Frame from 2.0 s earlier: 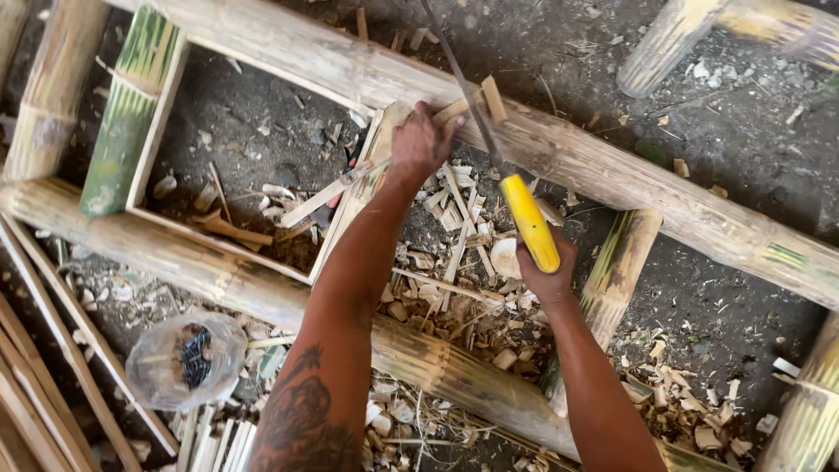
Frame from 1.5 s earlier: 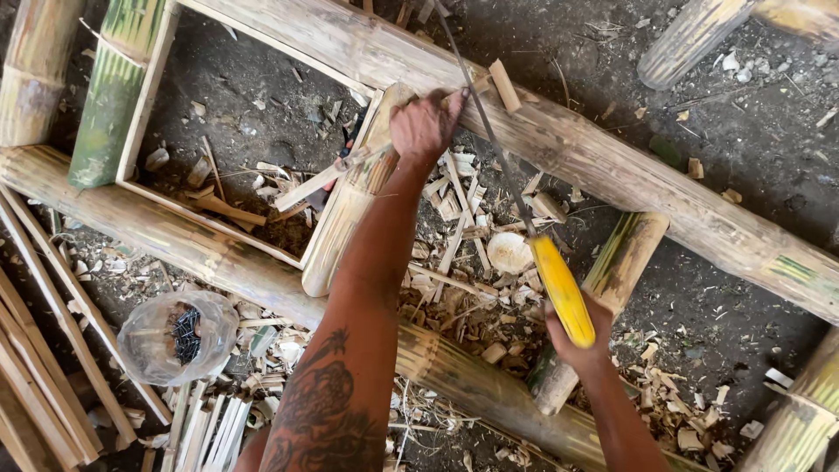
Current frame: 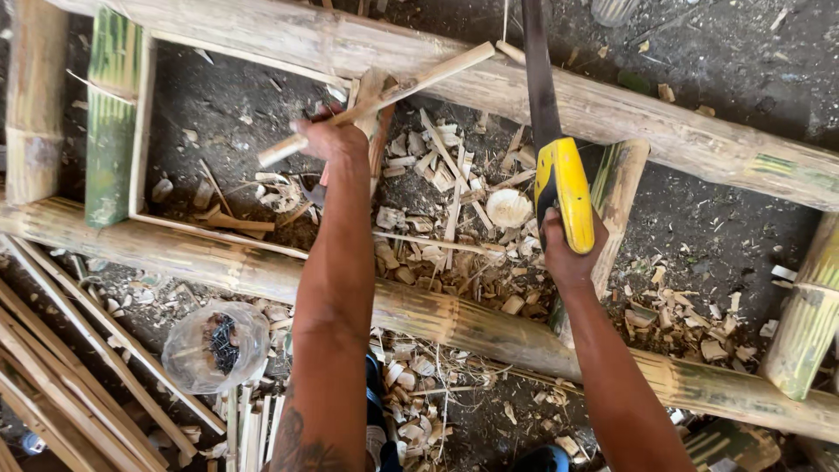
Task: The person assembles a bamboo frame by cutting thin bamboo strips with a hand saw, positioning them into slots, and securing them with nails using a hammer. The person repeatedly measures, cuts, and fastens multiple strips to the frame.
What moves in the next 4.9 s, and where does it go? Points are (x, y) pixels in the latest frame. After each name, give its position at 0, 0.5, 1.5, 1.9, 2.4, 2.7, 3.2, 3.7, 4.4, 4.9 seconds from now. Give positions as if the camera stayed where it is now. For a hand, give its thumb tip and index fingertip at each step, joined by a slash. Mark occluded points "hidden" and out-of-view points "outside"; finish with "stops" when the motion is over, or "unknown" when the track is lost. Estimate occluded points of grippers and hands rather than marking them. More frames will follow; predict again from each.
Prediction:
hand saw with yellow handle: (547, 131) (503, 154) (518, 177) (510, 102) (503, 128) (487, 132) (521, 197) (497, 141) (508, 171) (573, 92)
thin bamboo strip: (376, 104) (382, 116) (384, 116) (380, 112) (445, 68) (446, 65) (443, 68) (429, 62) (445, 64) (440, 70)
left hand: (290, 121)/(301, 117) (457, 81)/(449, 75) (462, 67)/(452, 76) (446, 64)/(442, 50) (426, 88)/(417, 86) (434, 71)/(421, 92) (437, 72)/(418, 86) (428, 68)/(408, 82) (435, 77)/(415, 86) (433, 79)/(415, 85)
right hand: (552, 212)/(554, 203) (530, 225)/(529, 218) (536, 223)/(535, 219) (530, 178)/(531, 164) (521, 200)/(522, 185) (511, 202)/(508, 199) (541, 239)/(540, 234) (527, 213)/(527, 213) (531, 209)/(529, 205) (562, 158)/(567, 147)

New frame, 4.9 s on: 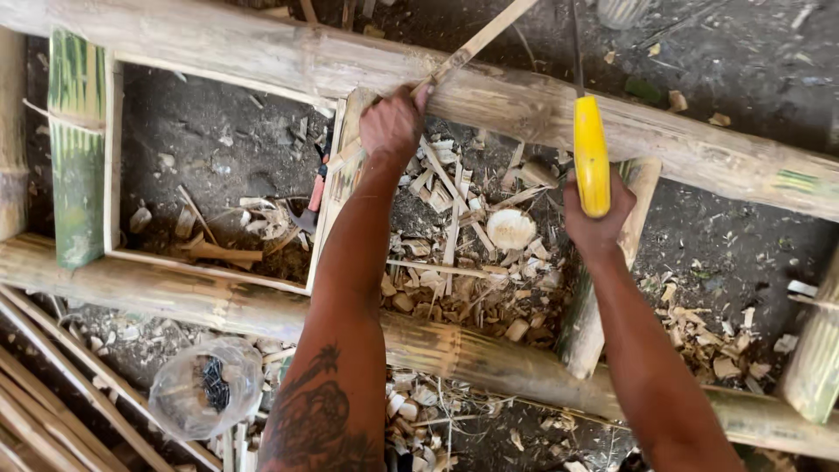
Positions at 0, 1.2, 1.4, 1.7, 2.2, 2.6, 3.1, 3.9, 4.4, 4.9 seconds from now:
hand saw with yellow handle: (583, 102) (608, 142) stops
thin bamboo strip: (437, 76) (374, 332) (376, 329) (369, 297) (358, 315) (343, 316) (343, 316) (364, 307) stops
claw hammer with red and black handle: (316, 193) (316, 193) (316, 193) (316, 193) (316, 193) (316, 193) (285, 188) (521, 396) (500, 417) (482, 416)
left hand: (429, 88)/(410, 93) (321, 349)/(324, 339) (229, 353)/(227, 348) (248, 352)/(239, 339) (206, 358)/(200, 364) (264, 323)/(266, 314) (237, 329)/(233, 325) (443, 348)/(442, 343) (453, 341)/(449, 332) (454, 345)/(450, 335)
right hand: (572, 181)/(578, 168) (470, 355)/(472, 336) (473, 347)/(479, 333) (461, 349)/(466, 333) (428, 341)/(442, 319) (315, 265)/(306, 248) (288, 232)/(286, 210) (511, 412)/(522, 379) (497, 436)/(517, 398) (480, 434)/(491, 394)

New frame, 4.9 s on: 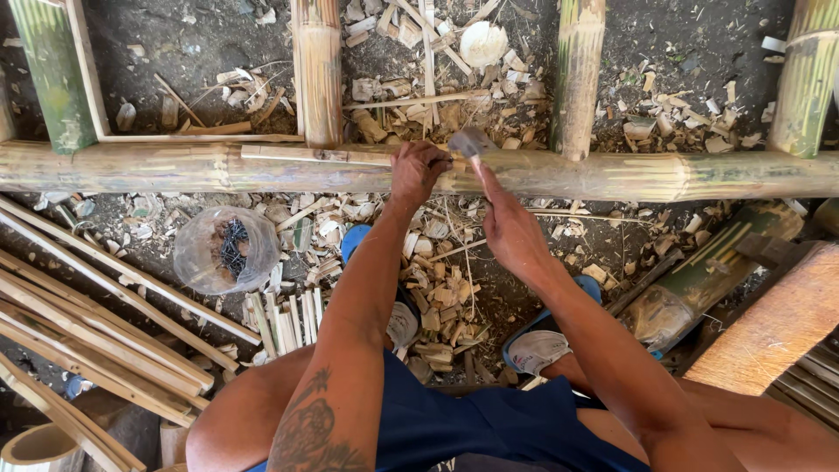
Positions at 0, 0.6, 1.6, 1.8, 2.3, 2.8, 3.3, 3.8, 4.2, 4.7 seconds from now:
thin bamboo strip: (351, 157) (350, 158) (352, 157) (352, 157) (352, 157) (346, 161) (364, 170) (368, 168) stops
claw hammer with red and black handle: (485, 178) (477, 181) (325, 166) (321, 179) (349, 146) (372, 151) (332, 153) (289, 167) (284, 163) (263, 162)
left hand: (451, 166)/(445, 160) (449, 166)/(445, 160) (242, 241)/(234, 234) (262, 230)/(257, 219) (218, 226)/(223, 219) (265, 152)/(269, 156) (281, 159)/(278, 153) stops
right hand: (490, 215)/(491, 166) (490, 211)/(492, 166) (346, 192)/(345, 171) (340, 203)/(339, 187) (364, 168)/(370, 154) (383, 169)/(388, 162) (359, 181)/(346, 145) (331, 190)/(301, 153) (328, 192)/(299, 155) (296, 183)/(264, 145)

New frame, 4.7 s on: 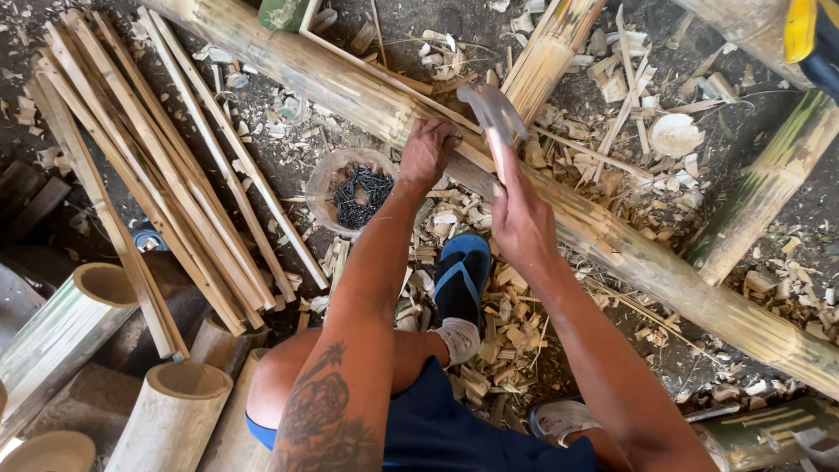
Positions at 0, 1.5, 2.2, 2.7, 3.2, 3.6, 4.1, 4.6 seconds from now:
thin bamboo strip: (522, 191) (494, 230) (584, 224) stops
claw hammer with red and black handle: (499, 155) (525, 236) (642, 227) (657, 257) (660, 267) (664, 264) (663, 253) (642, 253)
left hand: (455, 143)/(454, 136) (384, 172)/(392, 169) (598, 220)/(603, 217) stops
right hand: (498, 184)/(509, 141) (540, 262)/(538, 245) (634, 247)/(643, 235) (643, 289)/(678, 248) (637, 296)/(673, 254) (639, 288)/(681, 253) (639, 290)/(676, 247) (635, 284)/(667, 248)

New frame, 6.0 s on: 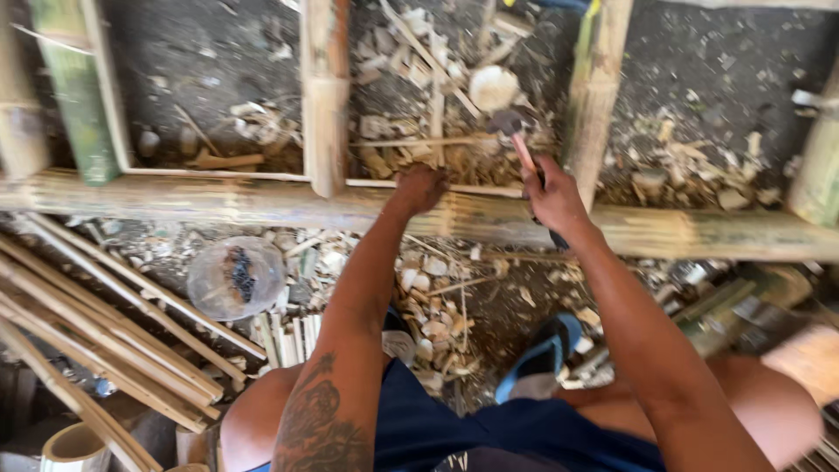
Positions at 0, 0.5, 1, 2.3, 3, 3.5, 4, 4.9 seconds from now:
thin bamboo strip: (435, 187) (446, 190) (445, 186) (456, 192) (450, 185) stops
claw hammer with red and black handle: (527, 157) (566, 161) (442, 146) (405, 144) (404, 133) (416, 105) (453, 118) (587, 185)
left hand: (444, 185)/(443, 178) (444, 186)/(441, 177) (450, 184)/(449, 177) (450, 186)/(449, 183) (450, 180)/(447, 183) (449, 181)/(439, 194) (446, 179)/(438, 175) (508, 248)/(509, 177)
right hand: (527, 172)/(531, 164) (569, 174)/(569, 171) (455, 158)/(451, 143) (411, 127)/(411, 131) (418, 126)/(420, 133) (407, 112)/(401, 102) (465, 127)/(457, 126) (606, 190)/(599, 186)

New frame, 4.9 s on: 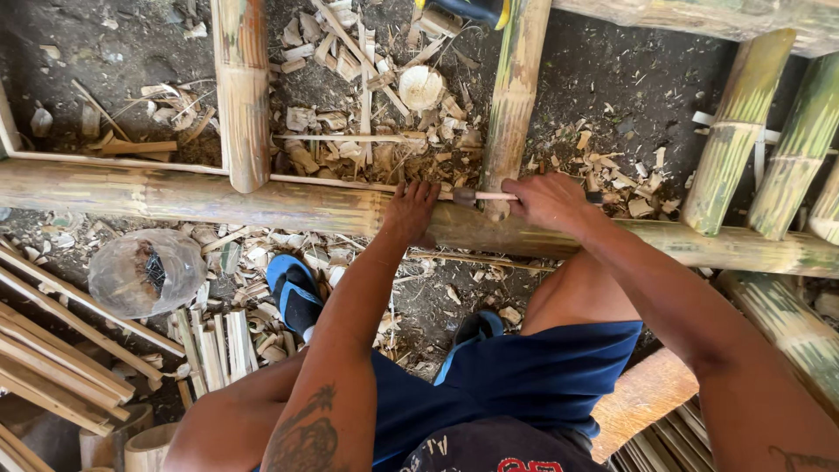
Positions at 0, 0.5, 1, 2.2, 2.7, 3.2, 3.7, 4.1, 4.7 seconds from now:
claw hammer with red and black handle: (505, 197) (506, 195) (528, 119) (498, 178) (521, 127) (482, 177) (445, 97) (420, 139) (423, 146)
left hand: (433, 253)/(437, 183) (430, 252)/(437, 181) (436, 253)/(435, 184) (435, 252)/(435, 185) (434, 252)/(434, 185) (434, 248)/(435, 188) (356, 243)/(335, 176) stops
right hand: (521, 203)/(516, 198) (521, 199)/(516, 197) (528, 136)/(519, 105) (503, 162)/(486, 142) (511, 164)/(493, 144) (487, 184)/(464, 159) (438, 116)/(438, 115) (428, 135)/(424, 138) (430, 139)/(426, 140)

